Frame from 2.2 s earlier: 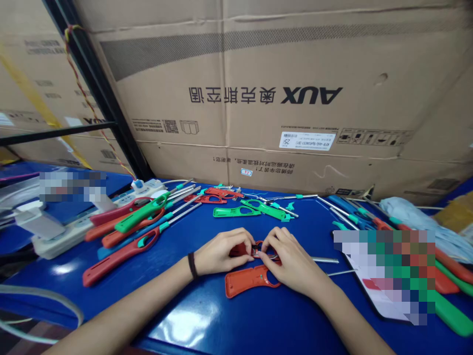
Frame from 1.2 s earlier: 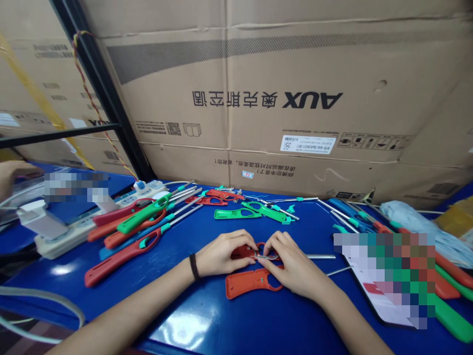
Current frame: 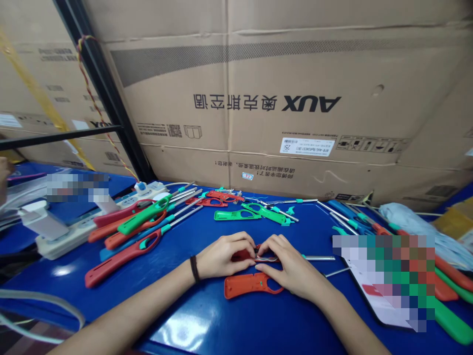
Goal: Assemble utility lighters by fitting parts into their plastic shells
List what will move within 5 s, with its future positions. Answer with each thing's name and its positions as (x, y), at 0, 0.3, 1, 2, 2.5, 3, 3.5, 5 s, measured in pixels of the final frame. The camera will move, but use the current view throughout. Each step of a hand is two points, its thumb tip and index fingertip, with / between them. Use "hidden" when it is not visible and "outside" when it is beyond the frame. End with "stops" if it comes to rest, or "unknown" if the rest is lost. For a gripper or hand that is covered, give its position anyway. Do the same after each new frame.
left hand: (253, 263)/(256, 262) (254, 263)/(256, 260) (241, 190)/(237, 185) (245, 244)/(248, 243) (247, 251)/(249, 248) (250, 252)/(257, 248) (249, 248)/(256, 240) (251, 247)/(258, 240)
right hand: (260, 263)/(261, 260) (262, 258)/(264, 260) (264, 252)/(265, 259) (266, 249)/(259, 251) (266, 246)/(265, 253) stops

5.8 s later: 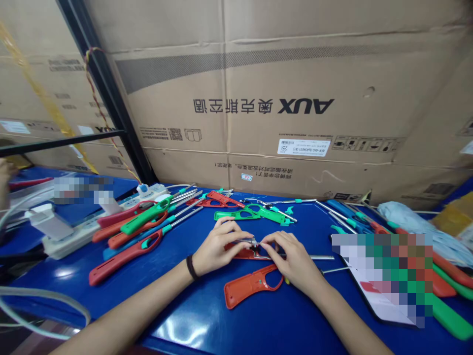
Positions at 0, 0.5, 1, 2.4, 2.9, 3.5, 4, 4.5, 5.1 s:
small clear fuel tank: (245, 243) (246, 244) (246, 244) (241, 251) stops
left hand: (248, 244)/(254, 237) (249, 244)/(256, 239) (249, 244)/(256, 239) (244, 253)/(250, 250) (246, 257)/(248, 252) (245, 250)/(252, 243) (245, 249)/(250, 250) (243, 249)/(249, 250) (247, 262)/(254, 258)
right hand: (265, 245)/(262, 247) (265, 245)/(263, 248) (266, 245)/(263, 248) (263, 247)/(260, 246) (264, 248)/(258, 248) (261, 255)/(256, 257) (256, 262)/(249, 267) (256, 260)/(251, 266) (273, 245)/(270, 252)

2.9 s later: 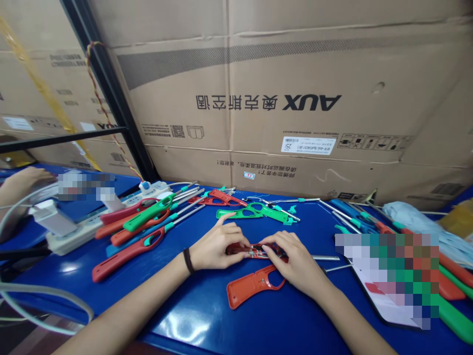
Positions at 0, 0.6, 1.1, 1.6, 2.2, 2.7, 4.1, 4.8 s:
left hand: (249, 256)/(251, 251) (247, 249)/(255, 242) (247, 248)/(252, 249) (246, 247)/(251, 249) (250, 261)/(257, 257) (256, 262)/(265, 256) (262, 255)/(261, 257) (264, 259)/(265, 259)
right hand: (266, 247)/(261, 247) (264, 254)/(259, 256) (259, 261)/(252, 266) (259, 259)/(253, 265) (276, 244)/(273, 252) (275, 257)/(269, 258) (283, 258)/(282, 260) (284, 256)/(281, 259)

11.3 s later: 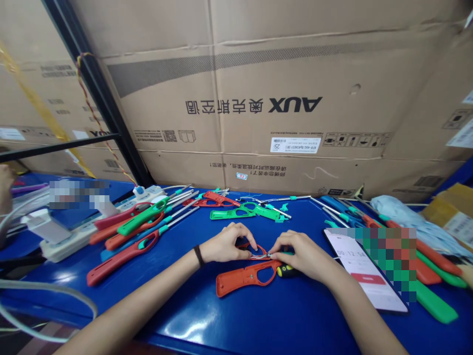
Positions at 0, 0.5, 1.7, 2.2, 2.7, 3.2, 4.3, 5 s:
left hand: (252, 257)/(256, 252) (250, 253)/(254, 256) (237, 252)/(245, 258) (223, 212)/(227, 216) (228, 219)/(229, 215) (279, 227)/(276, 217) (255, 247)/(254, 242) (258, 252)/(257, 248)
right hand: (272, 255)/(271, 258) (272, 255)/(272, 258) (272, 255)/(272, 258) (270, 251)/(269, 251) (270, 244)/(269, 249) (292, 222)/(291, 228) (261, 247)/(266, 245) (263, 251)/(259, 247)

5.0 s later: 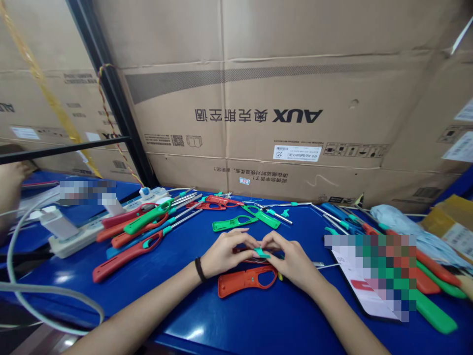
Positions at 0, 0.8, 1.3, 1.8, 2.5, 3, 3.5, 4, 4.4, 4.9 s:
left hand: (260, 255)/(259, 250) (252, 269)/(247, 255) (250, 263)/(250, 258) (251, 263)/(251, 258) (252, 262)/(254, 261) (251, 263)/(255, 263) (236, 261)/(255, 264) (239, 261)/(250, 265) stops
right hand: (265, 254)/(262, 250) (268, 255)/(263, 260) (268, 254)/(264, 258) (269, 257)/(264, 260) (267, 256)/(264, 258) (267, 255)/(265, 258) (266, 257)/(263, 261) (265, 256)/(261, 262) stops

